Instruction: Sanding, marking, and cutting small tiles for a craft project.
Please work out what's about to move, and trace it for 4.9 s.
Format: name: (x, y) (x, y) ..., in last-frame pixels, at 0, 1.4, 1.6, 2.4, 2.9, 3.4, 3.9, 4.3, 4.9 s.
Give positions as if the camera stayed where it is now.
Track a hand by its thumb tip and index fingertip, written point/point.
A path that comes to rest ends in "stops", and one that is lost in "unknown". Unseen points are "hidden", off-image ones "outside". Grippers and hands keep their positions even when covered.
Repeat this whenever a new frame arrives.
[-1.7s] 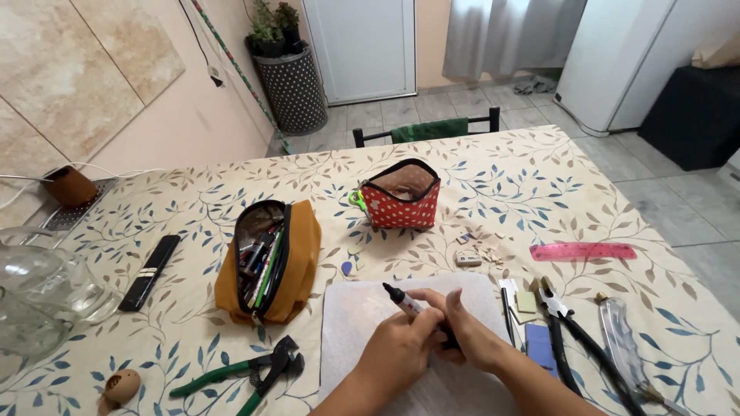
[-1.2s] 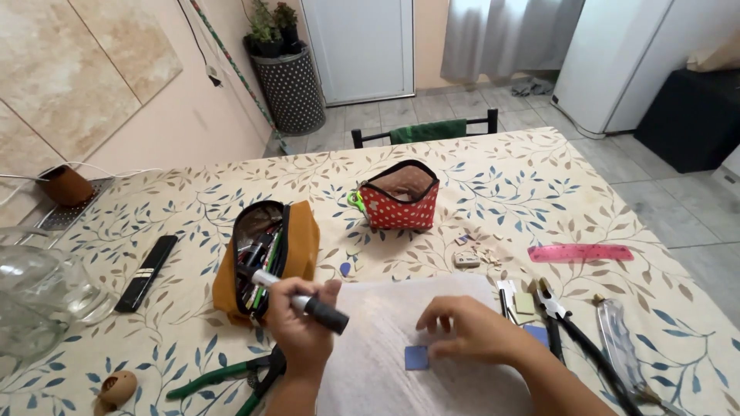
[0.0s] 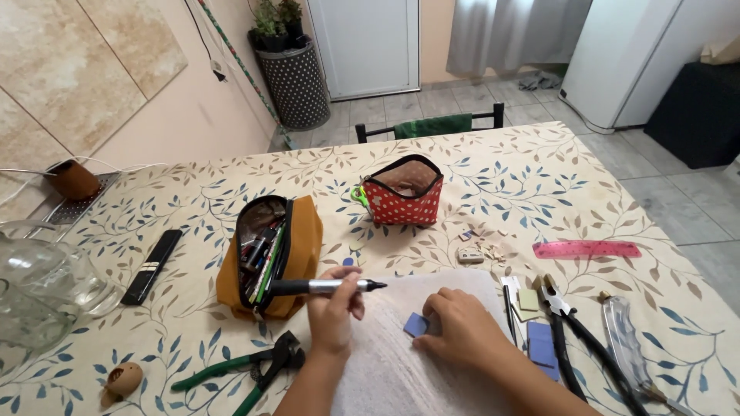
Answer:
black and silver marker: (327, 287) (376, 284) stops
left hand: (357, 278)/(358, 275) (407, 291)/(391, 299) (408, 291)/(392, 299) (407, 292)/(394, 300) (407, 293)/(391, 301) stops
right hand: (412, 345)/(426, 322) (418, 329)/(415, 308) stops

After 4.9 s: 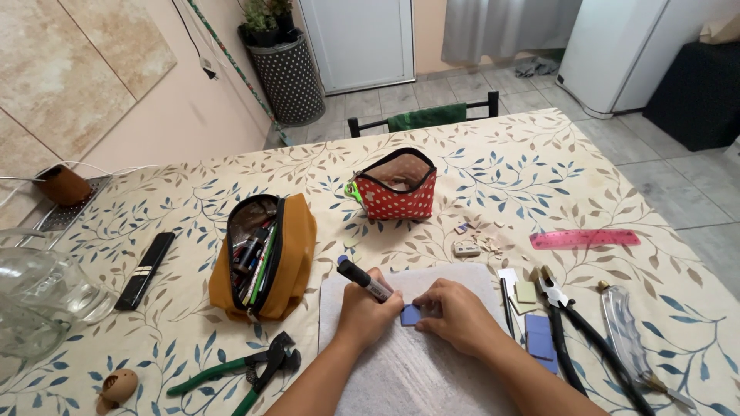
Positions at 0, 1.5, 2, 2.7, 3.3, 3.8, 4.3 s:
left hand: (400, 294)/(384, 302) (404, 299)/(388, 307) (404, 302)/(389, 310) (408, 307)/(391, 312) (406, 303)/(391, 311) (404, 290)/(392, 299) (405, 291)/(392, 300)

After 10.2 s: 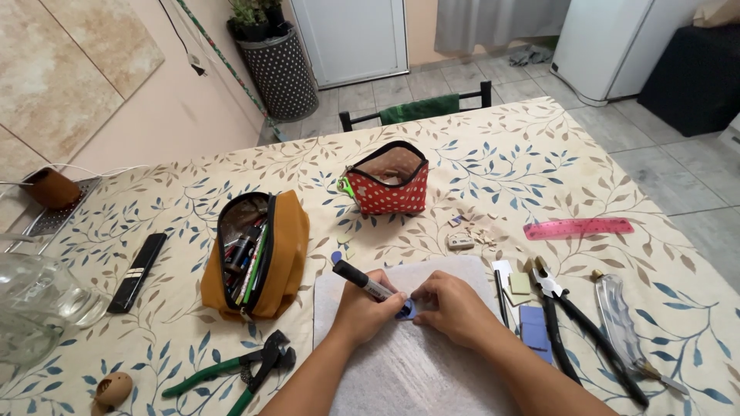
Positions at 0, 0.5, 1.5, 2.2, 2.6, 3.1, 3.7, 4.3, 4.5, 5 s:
left hand: (403, 297)/(391, 302) (400, 301)/(389, 304) (399, 298)/(385, 307) (393, 292)/(383, 302) (391, 288)/(379, 301) (392, 282)/(381, 296) (396, 285)/(384, 297) (394, 285)/(382, 298) (392, 286)/(382, 297) (400, 286)/(391, 295)

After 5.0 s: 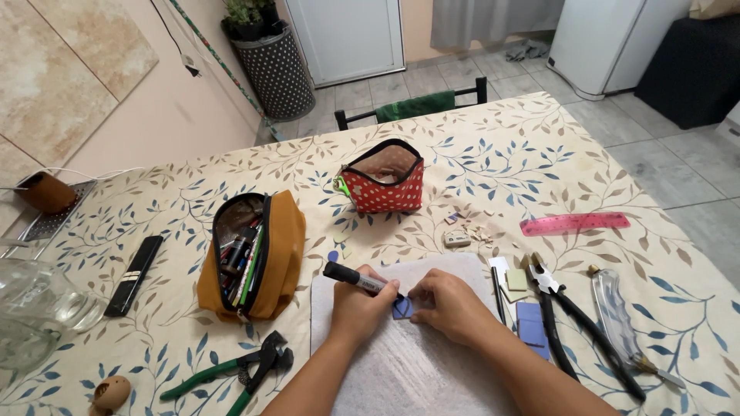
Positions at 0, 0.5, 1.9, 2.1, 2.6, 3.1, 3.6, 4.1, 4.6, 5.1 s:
black and silver marker: (363, 282) (363, 281) (391, 286) (395, 287) (391, 288) (381, 298) (394, 303) (397, 314) (407, 313) (397, 302)
left hand: (396, 283)/(387, 292) (399, 284)/(389, 293) (385, 301)/(381, 251) (392, 295)/(396, 261) (373, 291)/(389, 264) (396, 295)/(393, 295) (410, 306)/(403, 303) (349, 306)/(393, 259) (391, 298)/(398, 270) (358, 291)/(374, 275)
right hand: (410, 319)/(408, 298) (410, 319)/(409, 297) (405, 292)/(396, 298) (407, 292)/(408, 304) (406, 297)/(404, 307) (457, 278)/(397, 301) (444, 282)/(402, 306) (392, 324)/(395, 306) (411, 302)/(419, 303) (413, 296)/(417, 306)

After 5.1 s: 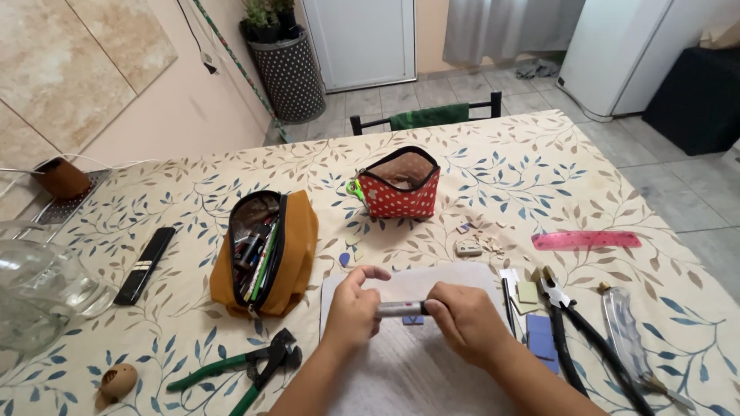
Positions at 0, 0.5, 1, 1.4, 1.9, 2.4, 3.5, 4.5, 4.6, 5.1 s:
black and silver marker: (410, 309) (415, 306) (521, 237) (592, 339) (590, 352) (583, 351) stops
small blue square tile: (413, 318) (413, 318) (413, 318) (413, 318) (413, 318) (413, 318) (408, 313) (405, 264) (406, 264) (405, 278)
green-handled tile nippers: (252, 364) (252, 364) (252, 364) (252, 364) (252, 364) (252, 364) (243, 366) (230, 335) (237, 327) (254, 335)
left hand: (372, 296)/(389, 281) (374, 290)/(385, 284) (366, 279)/(362, 278) (387, 305)/(387, 301) (398, 305)/(396, 262) (286, 391)/(236, 300) (244, 387)/(245, 365) (237, 370)/(256, 341) (240, 375)/(250, 334) (269, 378)/(276, 346)
right hand: (428, 303)/(431, 314) (427, 286)/(432, 314) (552, 251)/(537, 248) (606, 374)/(622, 340) (583, 363)/(607, 335) (434, 350)/(428, 283) (411, 328)/(409, 301) (459, 241)/(410, 251) (465, 244)/(411, 248) (467, 248)/(404, 260)

